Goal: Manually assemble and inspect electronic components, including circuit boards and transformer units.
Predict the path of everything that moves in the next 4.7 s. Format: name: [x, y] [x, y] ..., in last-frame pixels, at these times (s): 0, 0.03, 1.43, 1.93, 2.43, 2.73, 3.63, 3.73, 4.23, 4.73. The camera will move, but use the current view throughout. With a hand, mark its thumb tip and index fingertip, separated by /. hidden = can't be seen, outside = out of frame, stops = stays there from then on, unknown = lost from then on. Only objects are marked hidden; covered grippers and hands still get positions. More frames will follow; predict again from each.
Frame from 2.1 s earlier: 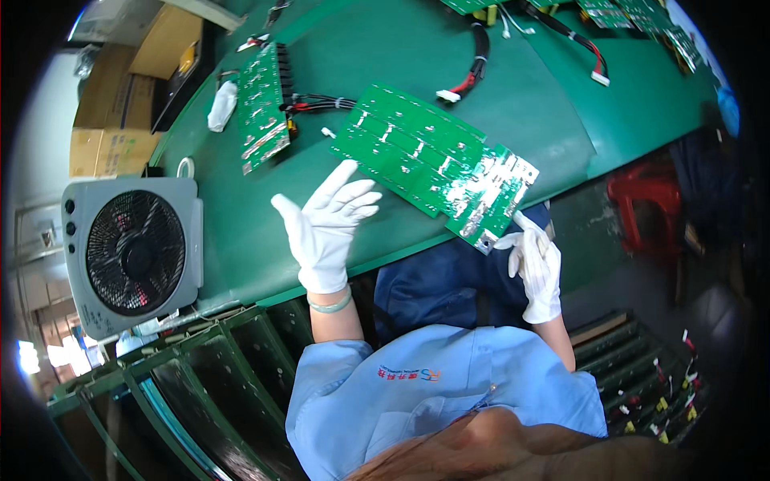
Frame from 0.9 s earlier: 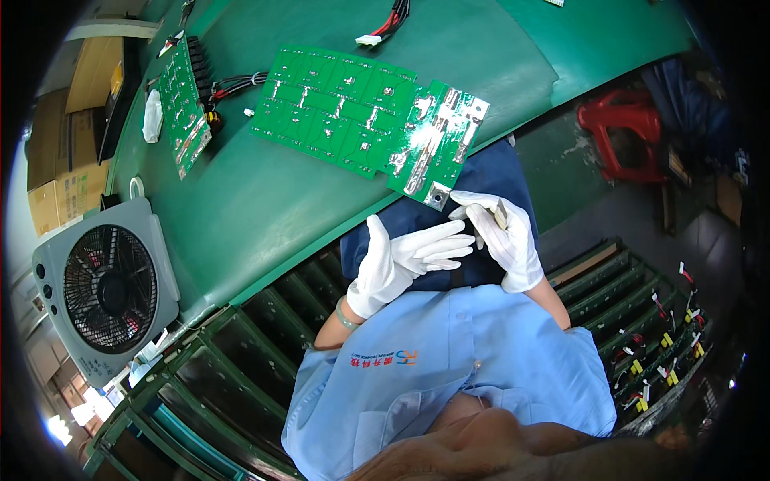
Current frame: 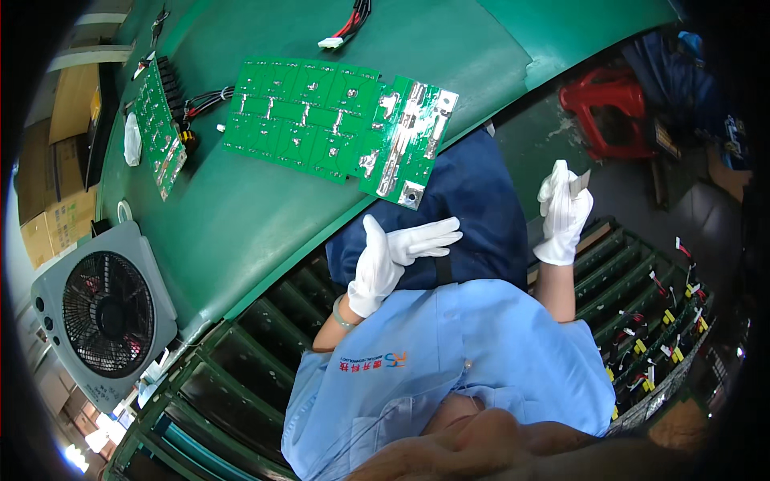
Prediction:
large green circuit board with yellow transformers, coils and cables: [337, 125] [337, 125] [348, 115] [346, 110] [339, 116] [371, 100] [325, 112] [325, 115] [330, 115] [325, 121]
small blade with tape-wrapped handle: [579, 184] [575, 183] [522, 128] [510, 124] [488, 117] [519, 88] [443, 31] [433, 26] [454, 9] [467, 19]
left hand: [368, 215]/[455, 228] [364, 214]/[453, 226] [174, 123]/[232, 96] [199, 97]/[215, 75] [240, 107]/[238, 86] [260, 108]/[254, 97] [235, 182]/[227, 163] [216, 178]/[206, 148] [172, 149]/[206, 119] [166, 162]/[212, 125]
right hand: [553, 162]/[535, 186] [554, 162]/[537, 185] [493, 127]/[468, 114] [484, 130]/[460, 121] [472, 122]/[437, 111] [505, 91]/[472, 86] [425, 36]/[401, 54] [419, 35]/[402, 48] [433, 13]/[406, 30] [441, 20]/[407, 37]

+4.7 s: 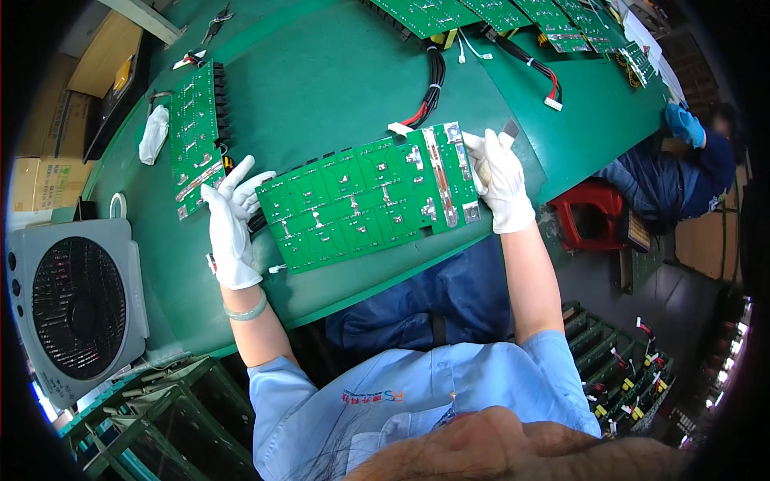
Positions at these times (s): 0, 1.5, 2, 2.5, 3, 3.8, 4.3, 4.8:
large green circuit board with yellow transformers, coils and cables: [368, 197] [392, 218] stops
small blade with tape-wrapped handle: [507, 136] [532, 135] [501, 162] [503, 156] [541, 169] hidden hidden hidden
left hand: [200, 183]/[250, 161] [214, 184]/[281, 174] [217, 184]/[281, 173] [217, 182]/[284, 172] [248, 183]/[277, 167] [262, 186]/[265, 187] [276, 199]/[274, 199] [269, 208]/[266, 207]
right hand: [487, 132]/[452, 137] [528, 145]/[521, 131] [509, 165]/[499, 144] [509, 166]/[499, 142] [533, 170]/[528, 169] [511, 201]/[508, 184] stops

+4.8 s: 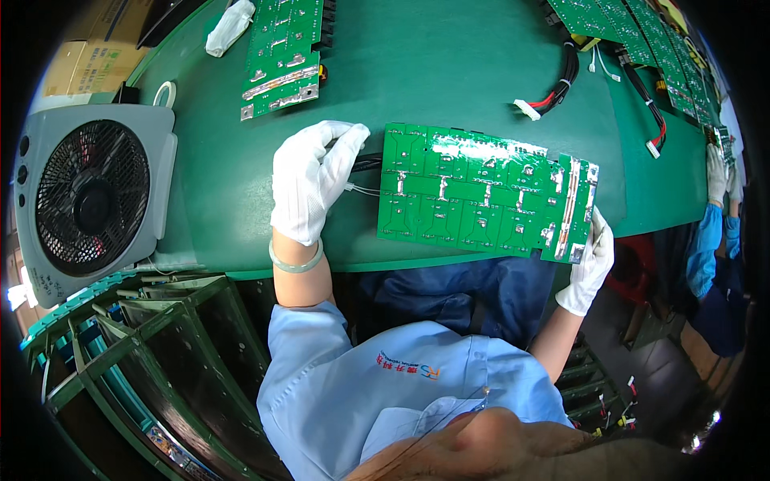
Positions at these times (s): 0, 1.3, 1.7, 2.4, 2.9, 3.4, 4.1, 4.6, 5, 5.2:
large green circuit board with yellow transformers, coils and cables: [487, 190] [490, 189] [492, 187] [491, 188] [484, 189] [473, 174] [459, 161] [449, 165] [454, 151] [450, 147]
small blade with tape-wrapped handle: hidden hidden hidden hidden [579, 272] [531, 268] [517, 237] [551, 243] [568, 197] [558, 204]
left hand: [360, 134]/[356, 132] [370, 133]/[359, 132] [370, 137]/[365, 127] [381, 145]/[375, 136] [376, 159]/[372, 139] [365, 151]/[355, 128] [352, 147]/[347, 129] [342, 188]/[344, 170] [354, 193]/[353, 178] [351, 191]/[350, 176]
right hand: [587, 224]/[589, 208] [589, 225]/[593, 208] [588, 224]/[596, 207] [589, 223]/[593, 206] [569, 251]/[567, 243] [522, 246]/[542, 242] [516, 229]/[534, 227] [542, 231]/[575, 233] [553, 202]/[570, 202] [551, 206]/[563, 205]

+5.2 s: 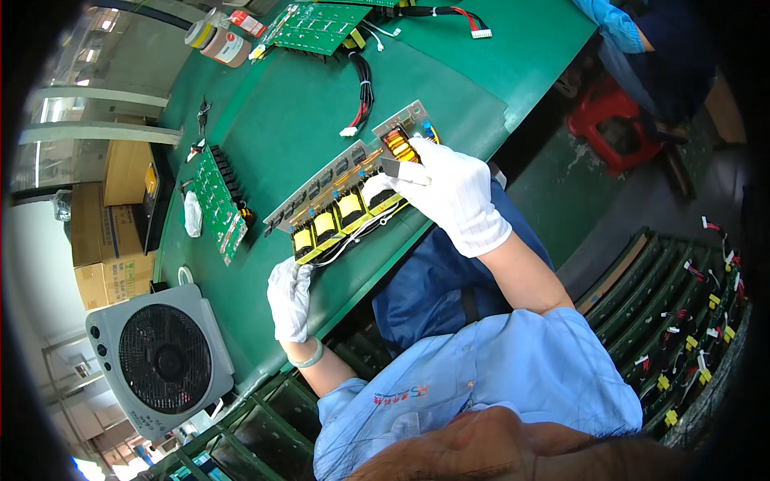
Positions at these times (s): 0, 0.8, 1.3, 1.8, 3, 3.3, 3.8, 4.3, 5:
large green circuit board with yellow transformers, coils and cables: [351, 195] [354, 195] [361, 194] [365, 182] [373, 189] [375, 187] [376, 188] [371, 193] [371, 196]
small blade with tape-wrapped handle: [401, 170] [423, 170] [451, 173] [484, 225] [495, 231] [495, 226] [493, 225] [502, 220] [415, 193]
left hand: [309, 269]/[303, 260] [331, 255]/[305, 242] [387, 247]/[340, 217] [358, 243]/[336, 214] [335, 227]/[327, 202] [336, 233]/[331, 206] [339, 225]/[331, 200] [299, 241]/[286, 225] [259, 240]/[270, 229]
right hand: [399, 176]/[403, 166] [411, 169]/[424, 140] [425, 175]/[437, 141] [461, 211]/[459, 196] [480, 226]/[476, 207] [478, 219]/[474, 201] [476, 219]/[472, 199] [478, 210]/[476, 198] [413, 183]/[396, 165]

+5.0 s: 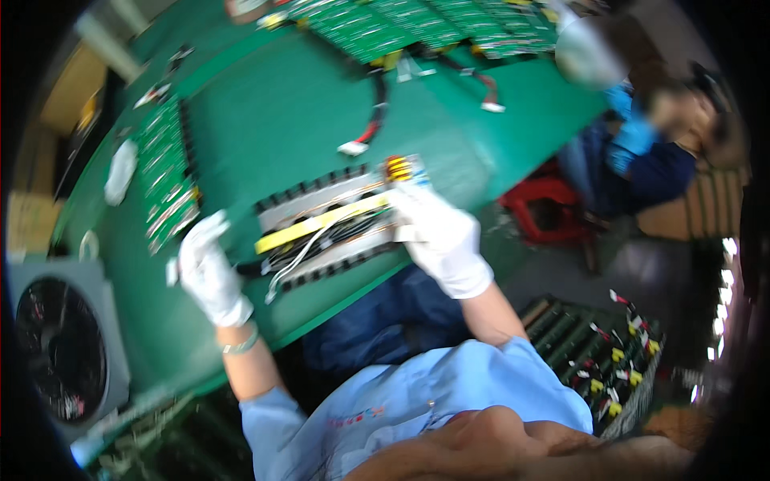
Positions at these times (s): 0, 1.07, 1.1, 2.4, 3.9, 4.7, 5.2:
small blade with tape-wrapped handle: [403, 232] [496, 200] [499, 199] [521, 207] [487, 170] stops
left hand: [207, 238]/[220, 227] [197, 245]/[215, 233] [198, 244]/[216, 232] [194, 243]/[211, 233] [282, 303]/[265, 295] [252, 303]/[232, 280] [267, 300]/[258, 272]
right hand: [401, 222]/[394, 200] [458, 197]/[455, 189] [460, 195]/[457, 189] [491, 192]/[484, 187] [462, 169]/[461, 158] [465, 168]/[465, 156] unknown

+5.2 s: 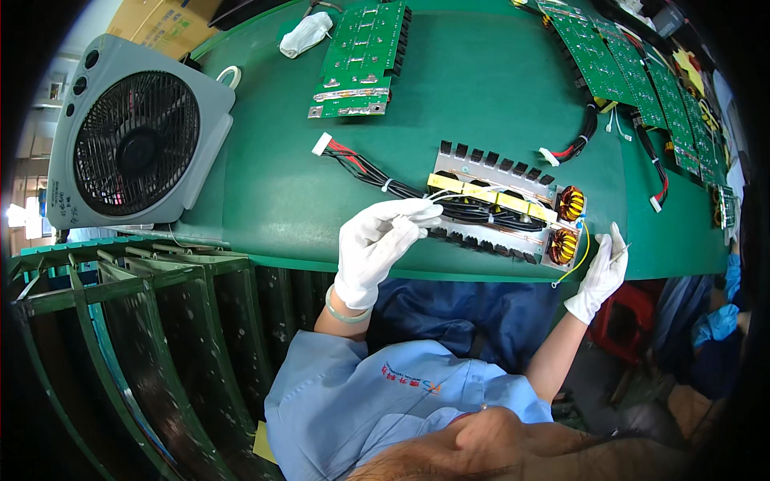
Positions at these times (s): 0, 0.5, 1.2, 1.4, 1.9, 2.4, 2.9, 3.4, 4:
large green circuit board with yellow transformers, coils and cables: [505, 204] [505, 204] [505, 204] [501, 209] [505, 218] [506, 221] [507, 218] [504, 221] [498, 225]
small blade with tape-wrapped handle: [624, 252] [622, 252] [622, 255] [634, 259] [555, 211] [451, 135] [447, 126] [474, 142] [505, 147]
left hand: [411, 226]/[420, 198] [427, 219]/[421, 207] [412, 196]/[433, 147] [423, 216]/[459, 153] [435, 215]/[447, 164] [443, 214]/[439, 163] [450, 197]/[432, 154] [449, 194]/[430, 156] [442, 196]/[423, 161]

